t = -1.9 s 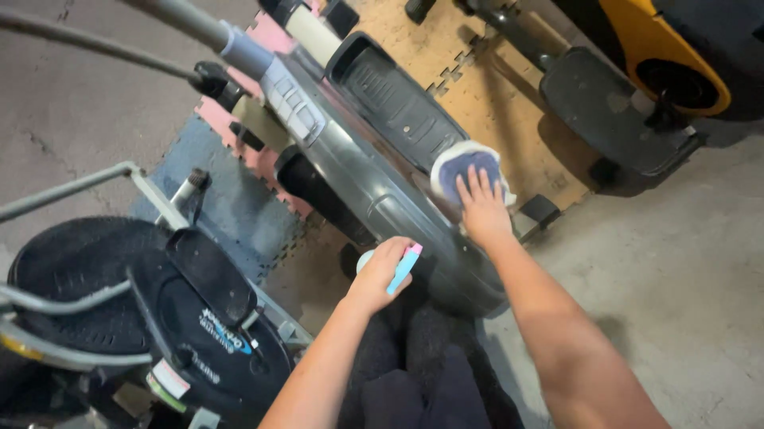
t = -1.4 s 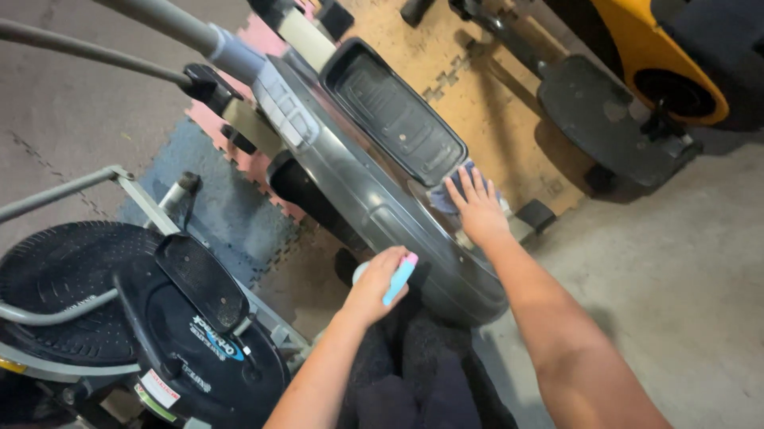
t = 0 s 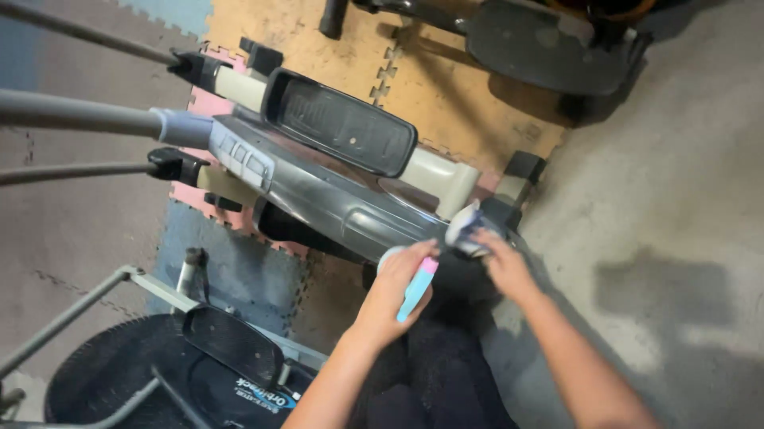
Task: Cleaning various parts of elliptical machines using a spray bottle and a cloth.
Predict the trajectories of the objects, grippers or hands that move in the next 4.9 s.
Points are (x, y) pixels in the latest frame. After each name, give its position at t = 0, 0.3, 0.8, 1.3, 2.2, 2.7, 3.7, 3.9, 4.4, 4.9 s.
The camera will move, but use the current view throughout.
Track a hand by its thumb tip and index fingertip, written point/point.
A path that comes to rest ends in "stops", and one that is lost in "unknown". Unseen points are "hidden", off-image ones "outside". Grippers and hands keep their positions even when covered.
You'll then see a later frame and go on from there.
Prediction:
spray bottle with blue and pink trigger head: (408, 278) (463, 216) (474, 195) (478, 189) (474, 211) (393, 281) (314, 333) (320, 313) (310, 282) (315, 279)
blue-grey and cream cloth: (468, 231) (473, 223) (458, 216) (475, 226) (505, 244) (505, 268) (334, 268) (368, 220) (371, 156) (295, 126)
left hand: (428, 292)/(434, 251) (476, 235)/(489, 203) (477, 219)/(488, 190) (477, 209)/(490, 178) (478, 221)/(487, 195) (404, 279)/(400, 250) (342, 320)/(333, 303) (333, 310)/(319, 285) (331, 269)/(305, 253) (343, 262)/(316, 247)
right hand: (489, 258)/(473, 238) (476, 232)/(473, 231) (463, 226)/(466, 222) (438, 208)/(427, 212) (500, 249)/(499, 257) (489, 284)/(493, 277) (360, 260)/(339, 261) (388, 212)/(375, 214) (393, 189)/(361, 176) (314, 141)/(280, 138)

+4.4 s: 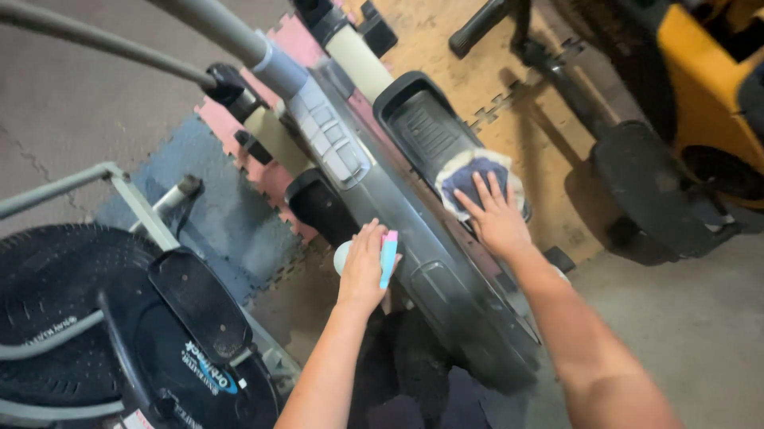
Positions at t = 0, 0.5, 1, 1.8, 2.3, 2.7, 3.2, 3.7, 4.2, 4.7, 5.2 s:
spray bottle with blue and pink trigger head: (370, 259) (366, 256) (356, 262) (352, 269) (353, 269) (350, 268) (351, 271) (379, 298) (365, 324) (358, 381) (373, 412)
blue-grey and cream cloth: (476, 181) (420, 111) (487, 200) (438, 160) (493, 179) (395, 106) (448, 186) (456, 247) (379, 172) (446, 309) (427, 346)
left hand: (398, 257)/(384, 229) (403, 256)/(386, 229) (398, 267)/(385, 232) (393, 273)/(382, 235) (395, 275)/(384, 236) (394, 276)/(383, 237) (395, 277)/(382, 237) (393, 300)/(385, 269) (377, 323)/(366, 296) (379, 389)/(379, 353) (386, 423)/(388, 393)
right hand: (473, 219)/(457, 192) (424, 134)/(399, 110) (495, 235)/(477, 218) (455, 193)/(430, 177) (479, 203)/(468, 181) (401, 126)/(392, 112) (452, 206)/(453, 203) (465, 282)/(452, 272) (379, 221)/(364, 206) (464, 334)/(454, 326) (458, 362)/(441, 333)

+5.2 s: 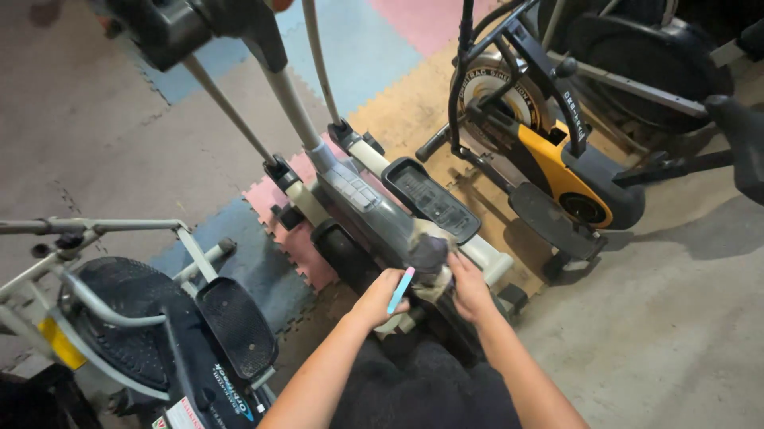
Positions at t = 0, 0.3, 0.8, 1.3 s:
spray bottle with blue and pink trigger head: (398, 293) (391, 318) (394, 326) (391, 301)
blue-grey and cream cloth: (430, 255) (404, 268) (411, 277) (415, 259)
left hand: (406, 303)/(408, 275) (411, 308)/(411, 280) (418, 316)/(425, 281) (409, 294)/(416, 272)
right hand: (450, 256)/(438, 249) (412, 289)/(405, 264) (439, 286)/(419, 277) (435, 272)/(422, 250)

